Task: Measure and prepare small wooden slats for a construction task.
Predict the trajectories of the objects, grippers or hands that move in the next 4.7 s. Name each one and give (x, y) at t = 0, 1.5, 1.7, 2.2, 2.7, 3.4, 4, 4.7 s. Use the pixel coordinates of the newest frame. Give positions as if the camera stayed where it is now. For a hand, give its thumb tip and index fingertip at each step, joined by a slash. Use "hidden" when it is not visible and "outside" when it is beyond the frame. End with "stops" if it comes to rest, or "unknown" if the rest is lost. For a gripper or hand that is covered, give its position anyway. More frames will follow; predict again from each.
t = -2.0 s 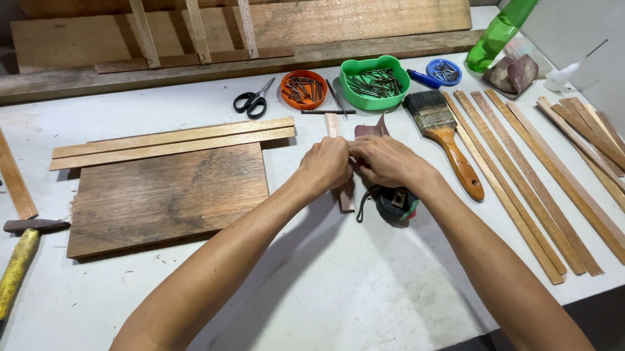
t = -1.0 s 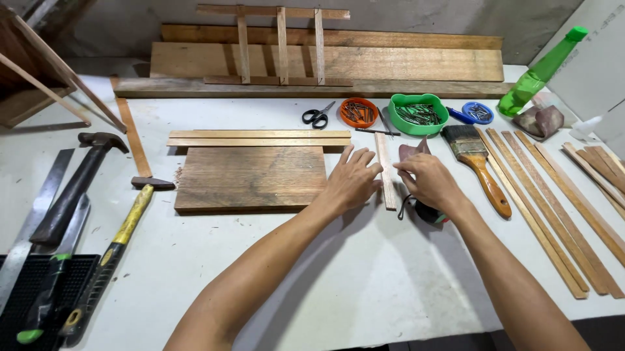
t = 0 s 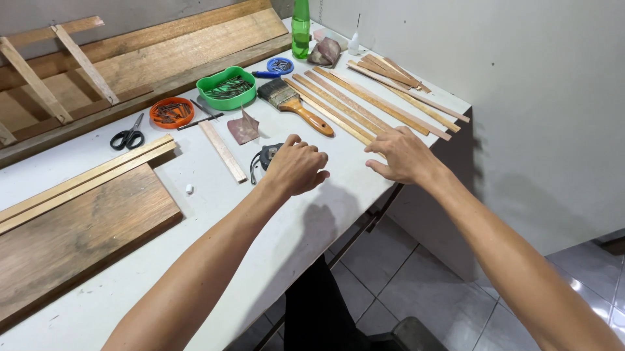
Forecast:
long pale pink wooden slat: (407, 92) (390, 108) (389, 107) (392, 98) (378, 102) (377, 105) (291, 96) (116, 173)
left hand: (326, 175)/(315, 169) (386, 75)/(388, 72) (382, 75)/(389, 72) (385, 70)/(384, 61) (381, 78)/(379, 76) (372, 88)/(368, 88) (284, 93)/(279, 91) (91, 188)/(82, 185)
right hand: (368, 164)/(369, 153) (417, 89)/(414, 87) (418, 90)/(414, 87) (417, 78)/(416, 71) (418, 90)/(420, 88) (404, 86)/(411, 84) (320, 81)/(320, 75) (141, 163)/(130, 160)

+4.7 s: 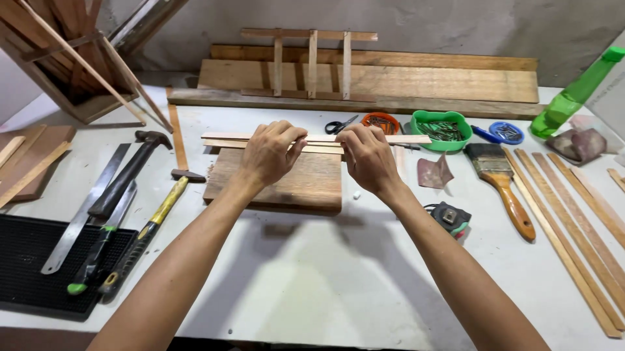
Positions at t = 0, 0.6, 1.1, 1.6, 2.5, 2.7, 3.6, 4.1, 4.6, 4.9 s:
long pale pink wooden slat: (318, 138) (273, 167) (269, 174) stops
yellowish wooden slat: (317, 143) (317, 143) (317, 143) (317, 143) (279, 134) (281, 132) (225, 130) (41, 187) (23, 200) (40, 199)
left hand: (306, 141)/(302, 136) (254, 172)/(250, 169) (246, 181)/(246, 177) (262, 205)/(249, 172) (272, 134)/(270, 128) (275, 133)/(271, 130) (218, 135)/(215, 129) (20, 194)/(18, 181) (4, 203)/outside (19, 198)/(11, 190)
right hand: (343, 145)/(340, 139) (287, 172)/(286, 171) (281, 184)/(282, 179) (285, 191)/(288, 181) (304, 140)/(306, 129) (305, 136)/(309, 130) (257, 121)/(253, 111) (69, 161)/(58, 154) (36, 186)/(20, 171) (30, 190)/(38, 170)

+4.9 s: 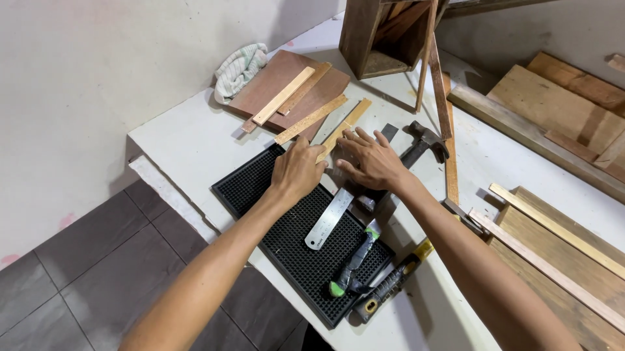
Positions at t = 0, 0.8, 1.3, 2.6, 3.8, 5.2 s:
yellowish wooden slat: (566, 237) (566, 237) (566, 237) (582, 259) (453, 195) (324, 172)
left hand: (324, 165)/(320, 151) (319, 163)/(318, 156) (431, 230)/(445, 196) (608, 265)/(593, 250) (477, 234)/(465, 214) (332, 184)/(322, 176)
right hand: (337, 164)/(340, 139) (332, 164)/(342, 136) (459, 243)/(471, 205) outside (512, 228)/(511, 219) (353, 174)/(342, 156)

